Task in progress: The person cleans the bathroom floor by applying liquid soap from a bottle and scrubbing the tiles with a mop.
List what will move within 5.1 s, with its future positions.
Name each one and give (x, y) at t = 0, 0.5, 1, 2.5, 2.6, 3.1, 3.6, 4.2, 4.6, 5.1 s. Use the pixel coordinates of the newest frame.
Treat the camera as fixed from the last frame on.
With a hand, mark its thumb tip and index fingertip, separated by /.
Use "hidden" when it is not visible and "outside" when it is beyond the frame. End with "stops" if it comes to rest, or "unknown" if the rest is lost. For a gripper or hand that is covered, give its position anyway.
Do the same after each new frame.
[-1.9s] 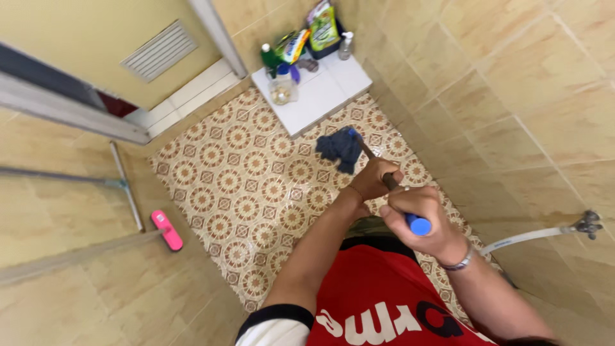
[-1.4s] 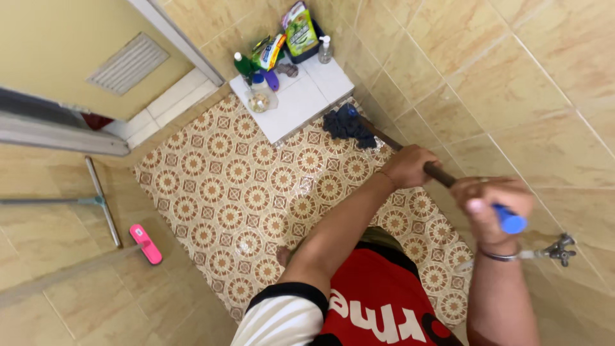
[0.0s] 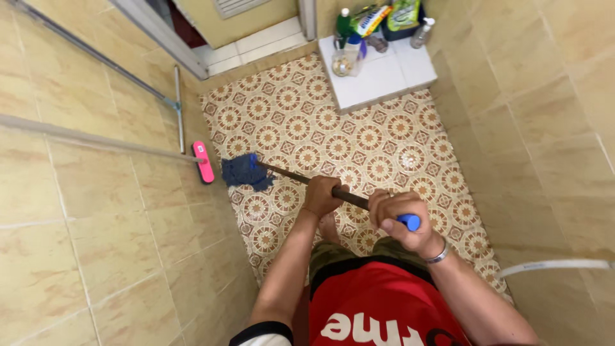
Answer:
mop with blue head and dark handle: (296, 177) (474, 192) (555, 209) (571, 229) (584, 282) outside outside (468, 225) (518, 273) (395, 190)
left hand: (348, 188)/(335, 196) (505, 235)/(490, 228) (546, 276)/(529, 260) (493, 265)/(490, 262) (493, 301)/(492, 298) outside (444, 345)/(446, 340) (393, 193)/(396, 192) (457, 225)/(464, 245) (354, 163)/(364, 161)
right hand: (384, 224)/(393, 235) outside outside outside outside outside outside (392, 142)/(362, 168) (454, 197)/(432, 203) (339, 100)/(323, 104)

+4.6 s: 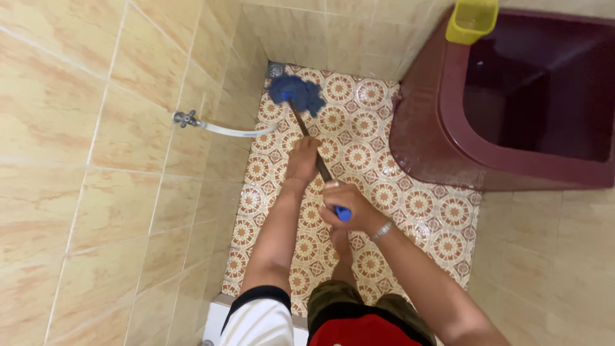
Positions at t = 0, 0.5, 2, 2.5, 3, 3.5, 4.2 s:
mop with blue head and dark handle: (303, 128) (354, 225) (417, 192) outside outside outside (335, 262)
left hand: (317, 166)/(321, 150) (370, 254)/(360, 250) (405, 228)/(403, 227) outside outside outside (370, 307)/(367, 304)
right hand: (321, 209)/(338, 213) (367, 334)/(383, 341) (418, 284)/(426, 303) outside outside outside outside

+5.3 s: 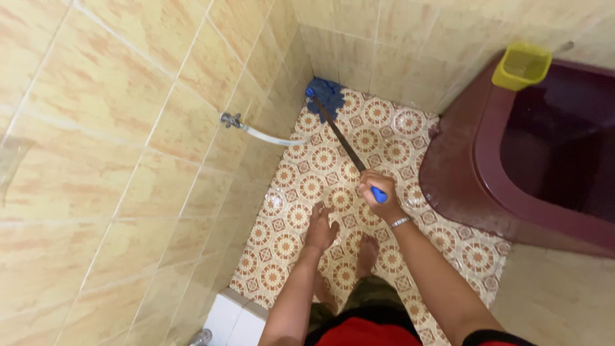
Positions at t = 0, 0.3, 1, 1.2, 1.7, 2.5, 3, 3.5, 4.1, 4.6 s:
mop with blue head and dark handle: (341, 138) (324, 206) outside (315, 324) (343, 195) (279, 244) (277, 252) (332, 164) (328, 171) (278, 244)
left hand: (336, 223)/(332, 209) (336, 253)/(334, 235) outside (350, 343)/(347, 340) (351, 243)/(343, 218) (304, 264)/(301, 240) (298, 282)/(307, 277) (332, 198)/(333, 166) (335, 215)/(332, 210) (277, 291)/(273, 281)
right hand: (360, 186)/(367, 193) (333, 264)/(345, 269) outside outside (362, 240)/(376, 242) (276, 297)/(286, 311) outside (319, 212)/(325, 220) (293, 228)/(301, 242) (210, 315)/(217, 334)

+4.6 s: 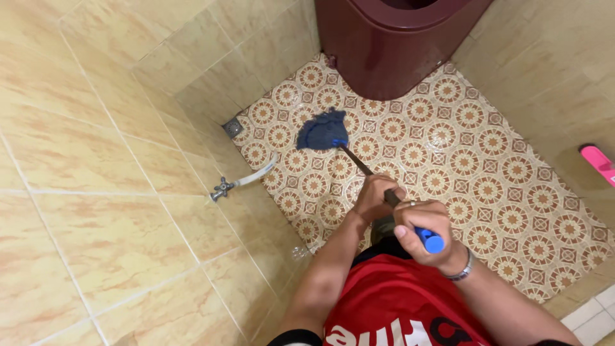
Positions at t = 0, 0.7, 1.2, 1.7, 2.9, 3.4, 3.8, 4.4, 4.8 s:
mop with blue head and dark handle: (361, 165) (402, 64) (395, 32) (466, 53) (611, 29) (604, 44) (503, 126) (350, 159) (304, 117)
left hand: (403, 201)/(392, 203) (427, 111)/(423, 110) (409, 87)/(406, 89) (482, 107)/(470, 109) (593, 97)/(585, 95) outside (560, 135)/(548, 139) (394, 167)/(392, 173) (342, 163)/(327, 155)
right hand: (397, 229)/(418, 238) (446, 100)/(452, 114) (431, 86)/(443, 88) (511, 90)/(525, 104) outside outside outside (426, 172)/(434, 180) (348, 131)/(355, 135)

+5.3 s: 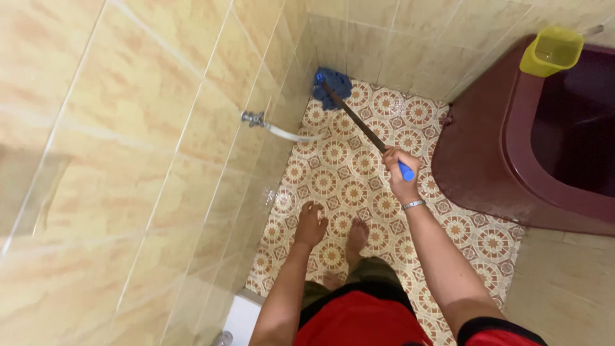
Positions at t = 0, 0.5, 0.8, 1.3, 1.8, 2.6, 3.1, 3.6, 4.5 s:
mop with blue head and dark handle: (358, 122) (342, 262) outside (362, 309) (363, 183) outside outside (376, 279) outside
left hand: (325, 220)/(321, 207) (338, 293)/(333, 275) outside/(351, 325) (356, 324)/(355, 310) (357, 300)/(353, 288) outside outside (364, 341)/(361, 327) outside
right hand: (389, 156)/(391, 169) (347, 328)/(363, 339) outside outside (380, 235)/(386, 238) outside outside (387, 317)/(400, 320) outside

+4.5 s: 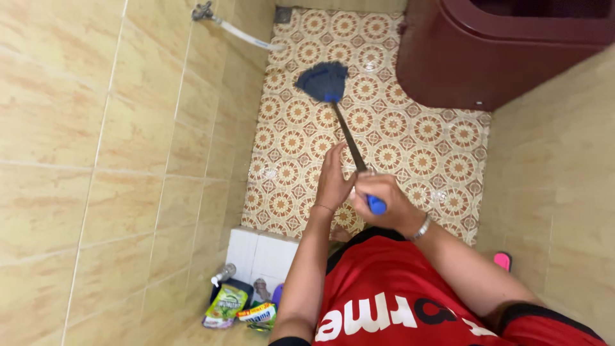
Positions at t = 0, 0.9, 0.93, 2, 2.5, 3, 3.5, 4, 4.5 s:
mop with blue head and dark handle: (349, 139) (359, 37) (358, 27) outside outside outside (497, 70) (500, 110) (424, 80)
left hand: (362, 170)/(346, 143) (353, 106)/(347, 81) (352, 102)/(346, 78) (411, 8)/(409, 7) outside (432, 29)/(417, 28) (468, 137)/(461, 133) (456, 156)/(454, 156) (415, 151)/(413, 157)
right hand: (354, 197)/(371, 203) (364, 87)/(377, 92) (364, 79)/(376, 83) outside outside outside (518, 96)/(518, 123) (451, 140)/(460, 163) (426, 139)/(418, 168)

